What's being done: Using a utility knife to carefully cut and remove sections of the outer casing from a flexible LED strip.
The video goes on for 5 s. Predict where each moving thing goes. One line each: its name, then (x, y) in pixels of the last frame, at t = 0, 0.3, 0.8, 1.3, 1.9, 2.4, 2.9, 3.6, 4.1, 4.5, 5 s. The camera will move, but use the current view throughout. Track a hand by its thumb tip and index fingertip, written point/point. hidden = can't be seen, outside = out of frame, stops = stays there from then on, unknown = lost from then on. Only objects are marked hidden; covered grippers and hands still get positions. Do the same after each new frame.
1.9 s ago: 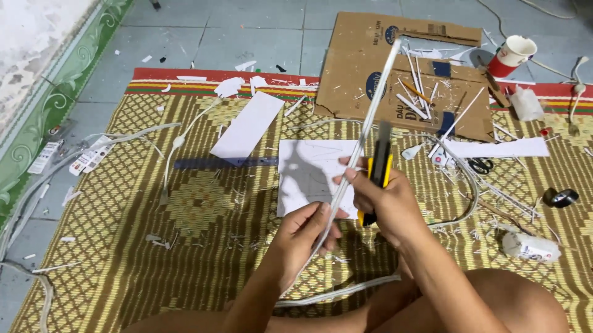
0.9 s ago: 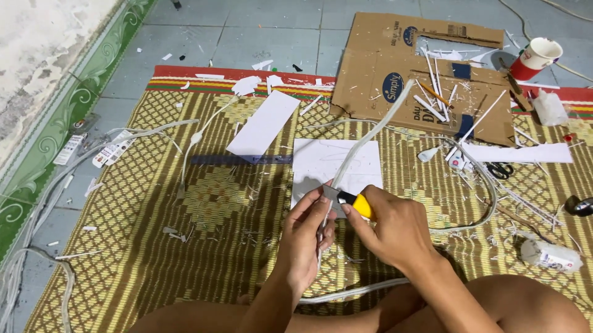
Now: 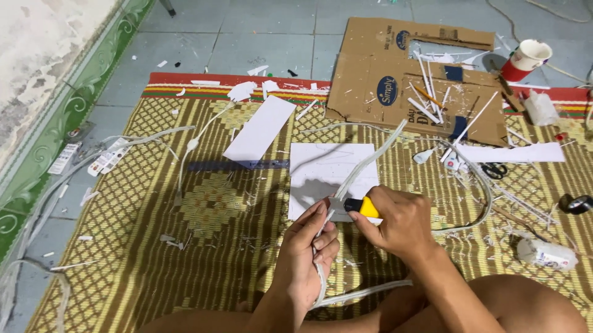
yellow and black utility knife: (367, 207) (412, 181) (373, 197) (359, 206) (369, 205) (373, 206) (443, 169) (365, 186) (357, 196) (355, 197) (363, 200)
white flexible LED strip: (318, 248) (303, 248) (305, 241) (318, 247) (323, 254) (324, 260) (319, 268) (308, 242) (315, 236) (317, 240) (320, 249)
left hand: (320, 212)/(330, 199) (307, 217)/(315, 191) (309, 209)/(316, 179) (326, 214)/(333, 184) (329, 216)/(340, 193) (333, 226)/(344, 197) (326, 246)/(341, 212) (314, 200)/(326, 179) (322, 192)/(337, 173) (324, 194)/(336, 173) (326, 202)/(343, 183)
right hand: (356, 207)/(376, 214) (386, 186)/(396, 196) (364, 197)/(371, 213) (344, 208)/(367, 218) (354, 210)/(377, 212) (361, 211)/(377, 208) (424, 175)/(415, 183) (353, 187)/(360, 192) (343, 198)/(360, 203) (342, 200)/(365, 206) (347, 204)/(368, 200)

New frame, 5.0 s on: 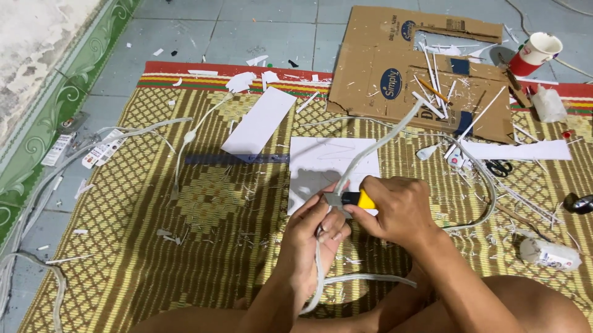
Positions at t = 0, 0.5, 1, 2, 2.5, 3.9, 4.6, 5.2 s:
yellow and black utility knife: (365, 200) (453, 154) (357, 208) (466, 158) (387, 175) (365, 204) (358, 208) (386, 187)
white flexible LED strip: (319, 252) (280, 239) (313, 252) (286, 254) (329, 238) (328, 254) (314, 255) (309, 262)
left hand: (326, 202)/(345, 182) (282, 195)/(298, 170) (319, 205)/(333, 181) (289, 208)/(304, 186) (334, 212)/(345, 190) (328, 204)/(339, 224) (313, 203)/(327, 219) (313, 212)/(324, 236)
right hand: (348, 203)/(371, 200) (445, 148)/(445, 171) (342, 210)/(364, 218) (458, 153)/(450, 173) (355, 179)/(347, 178) (352, 211)/(371, 206) (343, 208)/(361, 216) (371, 185)/(377, 191)

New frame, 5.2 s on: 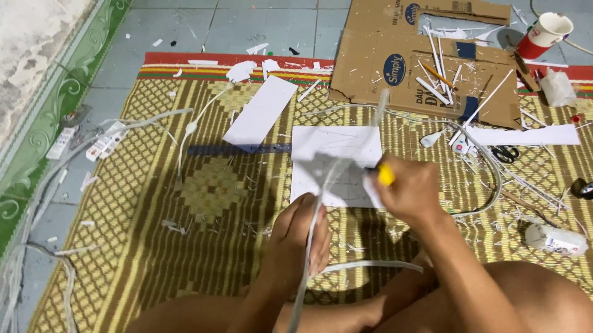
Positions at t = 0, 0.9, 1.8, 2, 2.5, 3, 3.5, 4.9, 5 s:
yellow and black utility knife: (385, 175) (376, 176) (405, 160) (399, 162) (386, 171) (403, 162) (406, 167) (439, 184) (393, 199)
white flexible LED strip: (308, 250) (334, 243) (340, 196) (346, 196) (338, 201) (333, 190) (338, 203) (298, 187) (312, 184)
left hand: (310, 200)/(322, 224) (330, 195)/(352, 220) (333, 195)/(339, 211) (339, 196)/(345, 214) (330, 203)/(338, 215) (331, 196)/(331, 201) (332, 199)/(344, 216) (297, 191)/(322, 190) (316, 190)/(323, 192)
right hand: (370, 173)/(377, 179) (347, 179)/(349, 188) (379, 156)/(378, 163) (370, 159)/(373, 165) (355, 174)/(362, 178) (373, 154)/(370, 172) (380, 157)/(377, 160) (414, 180)/(395, 173) (377, 212)/(359, 209)

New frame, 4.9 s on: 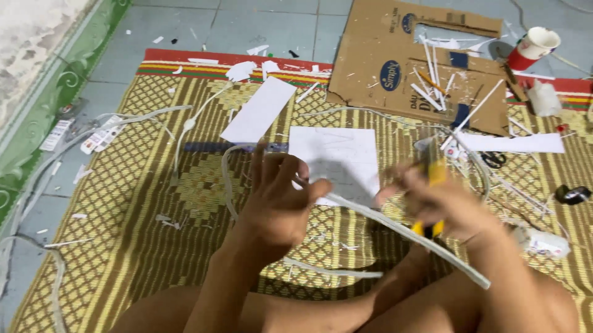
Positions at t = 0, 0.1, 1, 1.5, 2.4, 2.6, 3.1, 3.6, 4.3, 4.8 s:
yellow and black utility knife: (433, 185) (389, 198) (339, 208) (335, 212) (391, 159) (347, 203) (333, 208) (385, 171) (335, 206) (336, 207)
white flexible LED strip: (298, 183) (311, 181) (307, 165) (324, 162) (325, 163) (320, 160) (325, 164) (331, 165) (333, 161) (338, 159)
left hand: (297, 187)/(321, 187) (316, 188)/(322, 189) (301, 199)/(310, 205) (306, 198)/(319, 212) (296, 211)/(305, 229) (297, 203)/(308, 221) (303, 200)/(316, 217) (296, 212)/(306, 234) (300, 202)/(315, 222) (304, 204)/(315, 224)
right hand: (409, 181)/(391, 174) (373, 210)/(355, 207) (332, 210)/(341, 216) (327, 217)/(341, 215) (392, 170)/(384, 189) (339, 198)/(344, 207) (323, 211)/(328, 204) (380, 170)/(373, 185) (325, 208)/(333, 209) (322, 205)/(337, 209)

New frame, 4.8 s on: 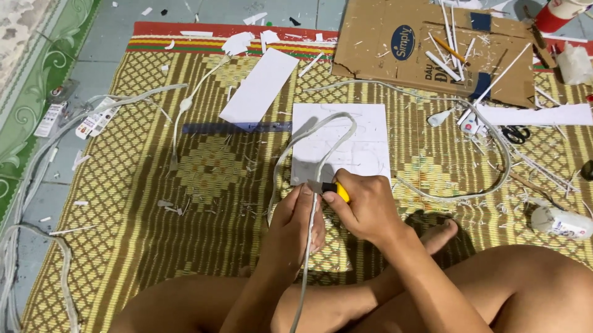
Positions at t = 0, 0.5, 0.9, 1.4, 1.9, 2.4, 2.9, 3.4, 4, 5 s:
yellow and black utility knife: (341, 191) (350, 182) (341, 176) (366, 171) (364, 170) (342, 203) (341, 201) (378, 162) (370, 167) (375, 246)
white flexible LED strip: (343, 140) (348, 142) (343, 145) (346, 147) (333, 140) (332, 141) (336, 149) (324, 141) (346, 138) (319, 133)
left hand: (307, 190)/(319, 211) (311, 195)/(325, 215) (313, 191)/(325, 199) (325, 193)/(341, 206) (319, 185)/(328, 203) (310, 181)/(323, 199) (309, 186)/(322, 201) (297, 180)/(310, 199) (338, 188)/(337, 207) (312, 122)/(327, 116)
right hand: (327, 190)/(342, 193) (340, 180)/(349, 189) (355, 169)/(345, 198) (343, 167)/(345, 164) (346, 163)/(345, 172) (332, 203)/(342, 206) (329, 202)/(341, 201) (385, 157)/(368, 178) (343, 164)/(341, 167) (360, 235)/(338, 225)

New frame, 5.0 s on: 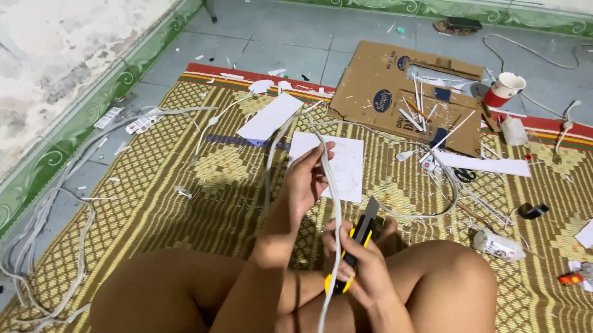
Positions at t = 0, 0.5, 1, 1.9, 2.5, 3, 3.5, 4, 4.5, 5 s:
yellow and black utility knife: (356, 245) (339, 229) (352, 186) (357, 175) (362, 176) (364, 174) (351, 175) (339, 194) (338, 195) (348, 193)
white flexible LED strip: (323, 155) (314, 112) (305, 110) (292, 174) (322, 186) (335, 209) (318, 218) (304, 229) (308, 233) (311, 237)
left hand: (319, 149)/(331, 147) (314, 91)/(314, 88) (286, 78)/(291, 73) (312, 179)/(308, 176) (314, 173)/(321, 184) (335, 197)/(341, 204) (320, 183)/(330, 188) (314, 186)/(317, 194) (315, 185)/(321, 193) (315, 187)/(319, 201)
right hand: (344, 234)/(329, 226) (320, 216)/(317, 212) (333, 180)/(319, 184) (344, 165)/(334, 177) (348, 170)/(336, 173) (351, 162)/(340, 173) (352, 159)/(339, 186) (329, 190)/(344, 203) (325, 193)/(345, 203) (340, 193)/(355, 200)

